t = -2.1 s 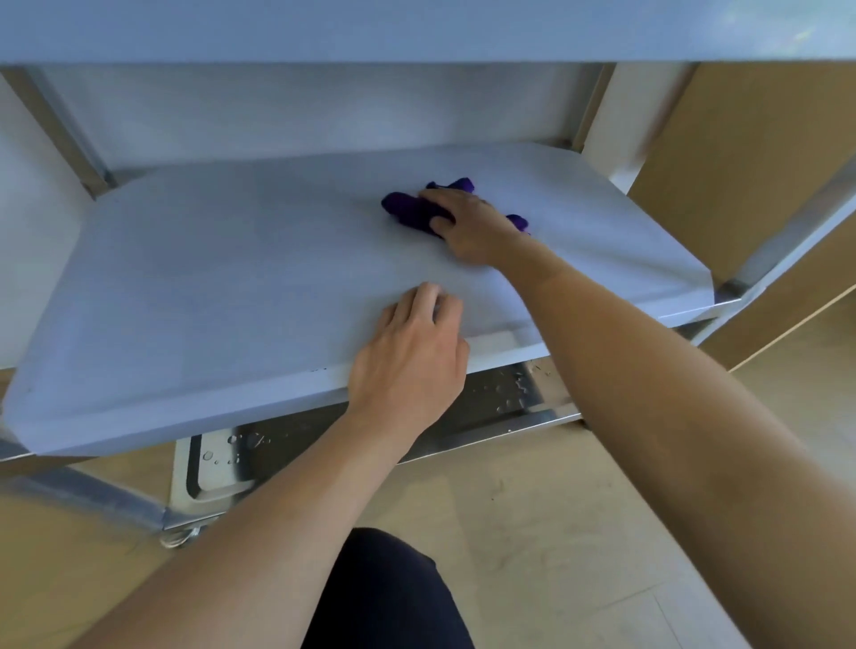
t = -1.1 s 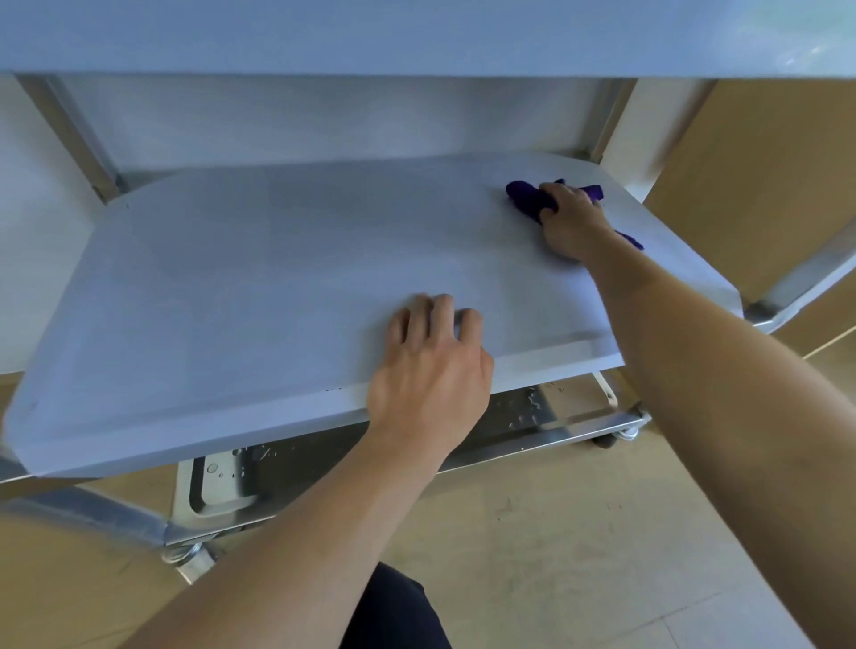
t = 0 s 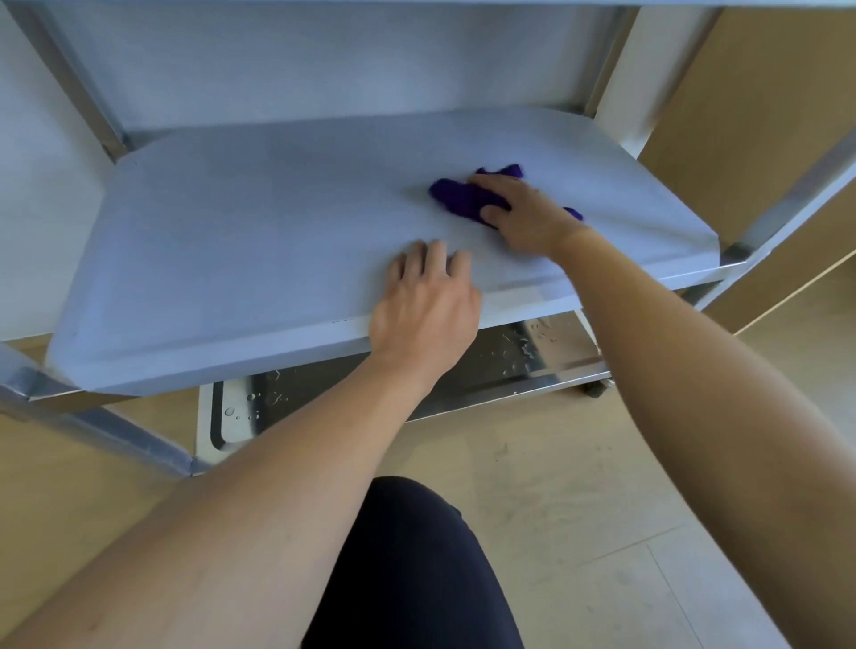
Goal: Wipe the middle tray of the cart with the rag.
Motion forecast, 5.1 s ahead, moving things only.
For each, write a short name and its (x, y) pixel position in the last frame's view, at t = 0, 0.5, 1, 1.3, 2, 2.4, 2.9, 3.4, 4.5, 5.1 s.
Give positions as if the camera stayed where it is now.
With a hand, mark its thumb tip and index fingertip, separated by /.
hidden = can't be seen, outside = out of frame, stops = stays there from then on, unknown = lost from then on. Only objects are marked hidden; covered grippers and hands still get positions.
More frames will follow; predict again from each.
purple rag: (490, 198) (488, 193) (545, 174) (558, 152) (523, 126) (500, 158) (397, 159) (424, 168) (439, 200) (441, 195)
left hand: (450, 281)/(441, 277) (450, 279)/(440, 277) (464, 264)/(457, 256) (462, 263)/(458, 250) (463, 266)/(458, 250) (463, 263)/(457, 247) (464, 264)/(458, 245) (465, 264)/(461, 243) (461, 259)/(450, 242) (293, 262)/(311, 245)
right hand: (488, 206)/(476, 175) (480, 202)/(466, 173) (549, 181)/(543, 157) (556, 160)/(553, 137) (525, 133)/(519, 114) (509, 168)/(492, 143) (399, 170)/(381, 143) (431, 183)/(415, 156) (449, 215)/(430, 188) (426, 195)/(416, 171)

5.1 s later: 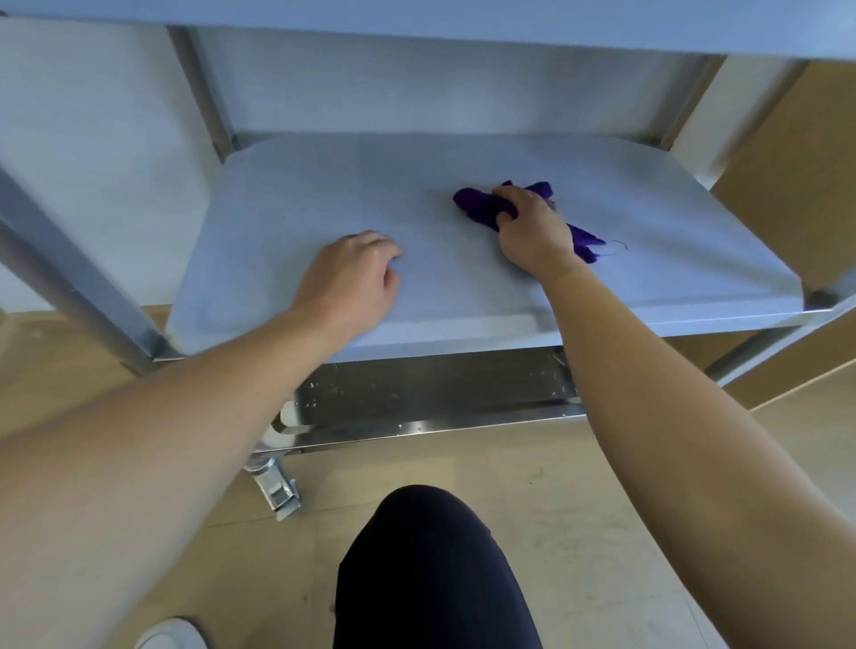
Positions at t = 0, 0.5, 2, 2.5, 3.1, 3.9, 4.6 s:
purple rag: (519, 214) (495, 186) (530, 169) (576, 161) (492, 156) (446, 153) (378, 173)
right hand: (506, 212)/(497, 189) (488, 194)/(486, 184) (517, 173)/(517, 159) (565, 169)/(569, 151) (492, 166)/(484, 153) (440, 161)/(434, 143) (387, 187)/(368, 160)

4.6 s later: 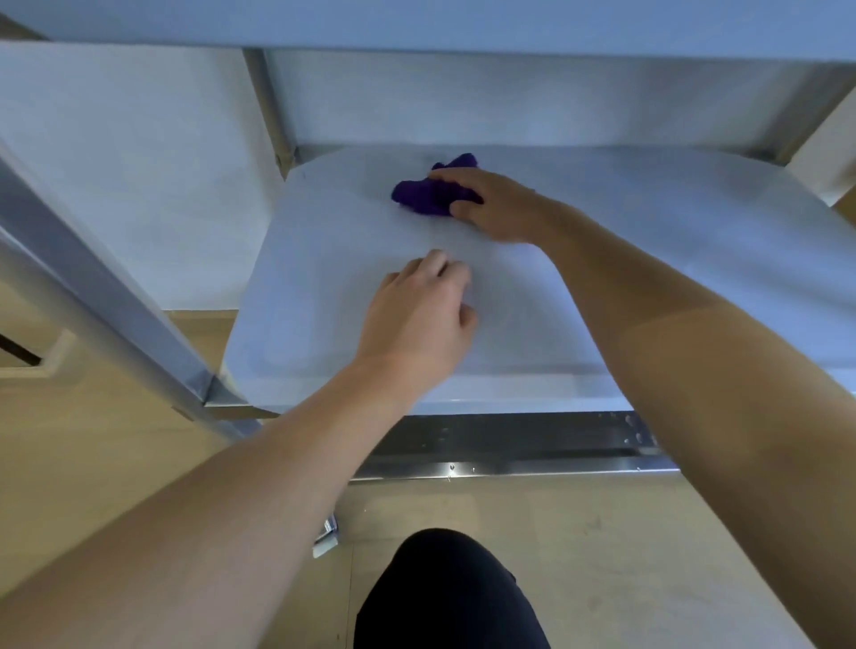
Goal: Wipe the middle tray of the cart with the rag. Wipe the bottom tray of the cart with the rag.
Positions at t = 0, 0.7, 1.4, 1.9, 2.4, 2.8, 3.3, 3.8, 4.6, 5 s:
purple rag: (444, 190) (533, 289) (555, 264) (522, 305) (483, 332) (470, 327) (413, 420) (384, 466) (423, 394) (367, 415)
left hand: (455, 301)/(459, 285) (451, 301)/(458, 283) (530, 257)/(534, 235) (499, 311)/(500, 271) (452, 332)/(460, 304) (394, 331)/(416, 311) (350, 511)/(364, 504) (316, 502)/(325, 482) (311, 513)/(330, 467) (311, 517)/(325, 475)
right hand: (453, 205)/(434, 175) (562, 262)/(548, 244) (584, 276)/(584, 251) (528, 300)/(549, 264) (471, 324)/(495, 278) (450, 335)/(473, 292) (419, 419)/(433, 399) (380, 471)/(390, 452) (416, 401)/(419, 378) (366, 419)/(362, 394)

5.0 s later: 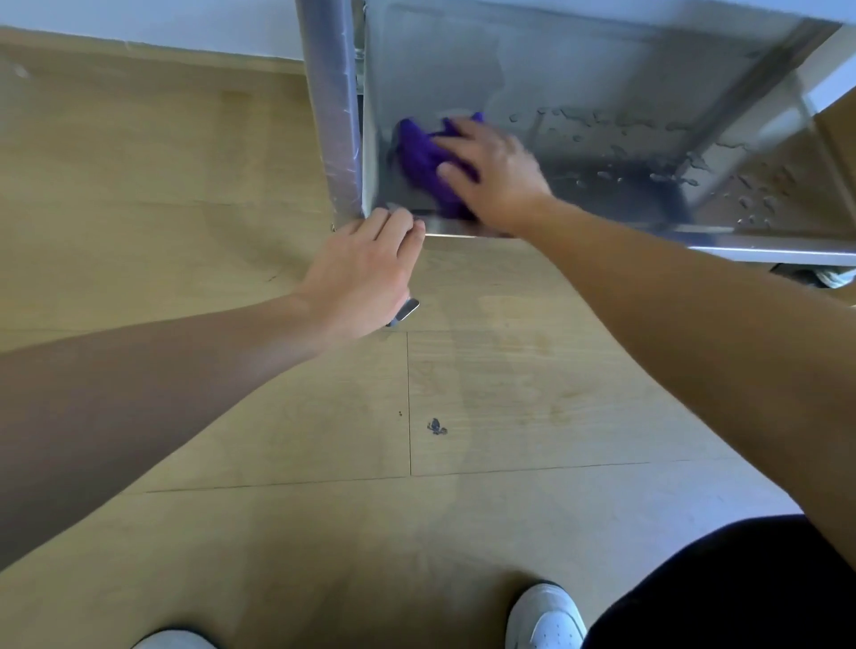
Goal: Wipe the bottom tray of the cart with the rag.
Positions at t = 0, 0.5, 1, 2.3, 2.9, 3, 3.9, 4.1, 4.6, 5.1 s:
purple rag: (444, 163) (456, 181) (468, 178) (556, 154) (532, 168) (528, 181) (715, 201) (668, 189) (706, 195) (616, 162)
left hand: (389, 267)/(401, 222) (403, 258)/(404, 228) (429, 211)/(418, 210) (414, 253)/(422, 201) (432, 252)/(431, 218) (469, 246)/(470, 214) (620, 240)/(613, 238) (608, 241)/(612, 231) (587, 241)/(597, 224) (501, 214)/(500, 208)
right hand: (446, 164)/(437, 137) (468, 186)/(457, 160) (476, 182)/(466, 158) (545, 151)/(545, 138) (531, 172)/(527, 151) (532, 187)/(526, 165) (723, 202)/(718, 185) (662, 188)/(659, 170) (701, 192)/(701, 178) (617, 159)/(616, 144)

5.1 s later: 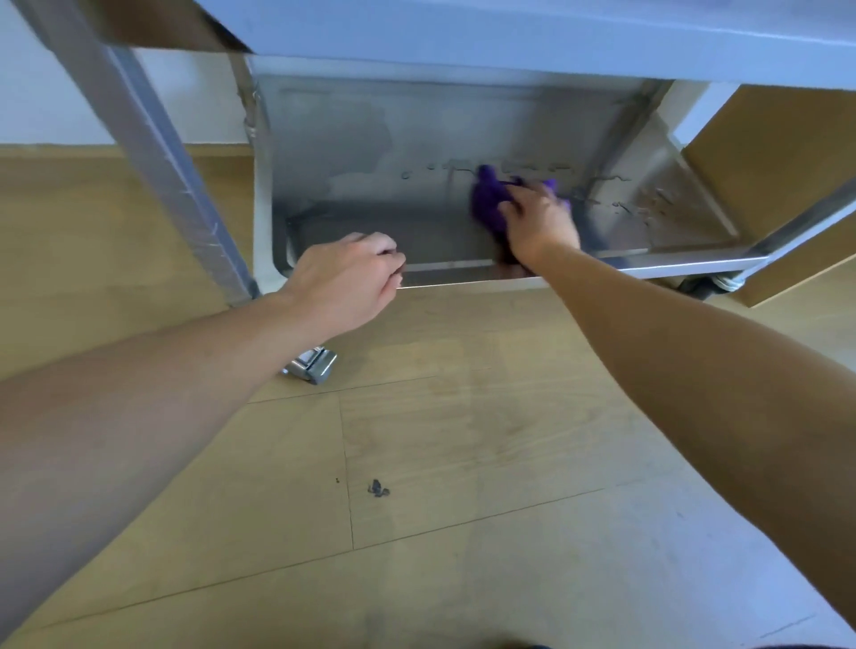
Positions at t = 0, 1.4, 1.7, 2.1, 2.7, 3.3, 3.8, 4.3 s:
purple rag: (508, 206) (421, 194) (340, 208) (408, 204) (491, 186) (507, 175) (474, 175) (590, 221)
left hand: (396, 267)/(400, 261) (338, 274)/(362, 273) (343, 278)/(370, 252) (358, 265)/(368, 270) (365, 258)/(383, 265) (390, 244)/(401, 248) (405, 240)/(414, 247) (563, 255)/(572, 254)
right hand: (507, 204)/(506, 190) (407, 191)/(406, 175) (349, 210)/(333, 194) (405, 203)/(398, 187) (472, 186)/(474, 170) (494, 175)/(494, 158) (477, 177)/(469, 158) (601, 228)/(589, 208)

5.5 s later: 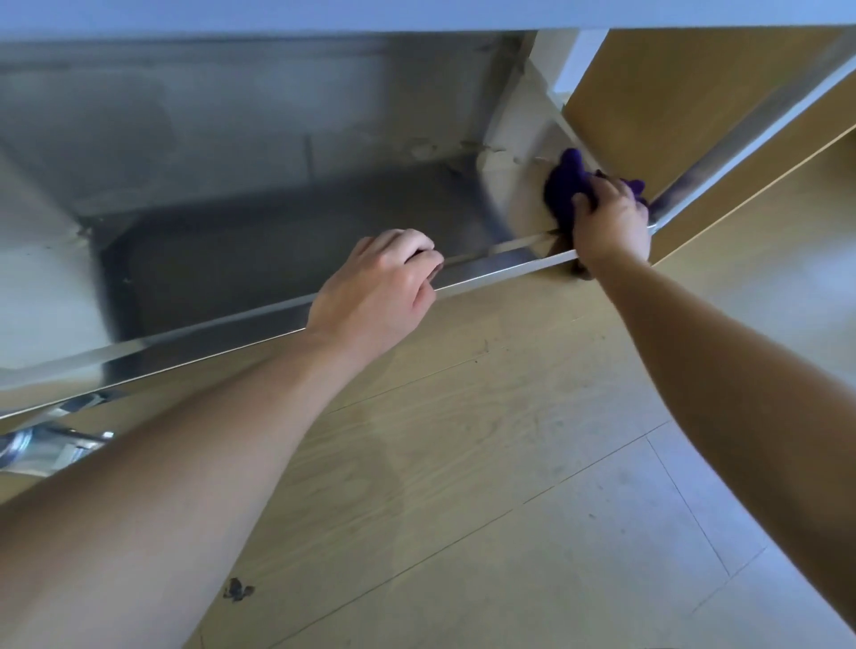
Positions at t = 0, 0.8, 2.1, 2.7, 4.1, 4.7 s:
purple rag: (586, 195) (537, 176) (564, 167) (511, 150) (526, 111) (514, 94)
left hand: (415, 272)/(426, 267) (418, 277)/(431, 271) (427, 281)/(441, 271) (432, 281)/(447, 267) (429, 243)/(425, 242) (431, 245)/(428, 234)
right hand: (582, 196)/(585, 177) (519, 168)/(525, 148) (547, 161)/(548, 143) (499, 145)/(496, 128) (517, 104)/(518, 86) (508, 83)/(505, 66)

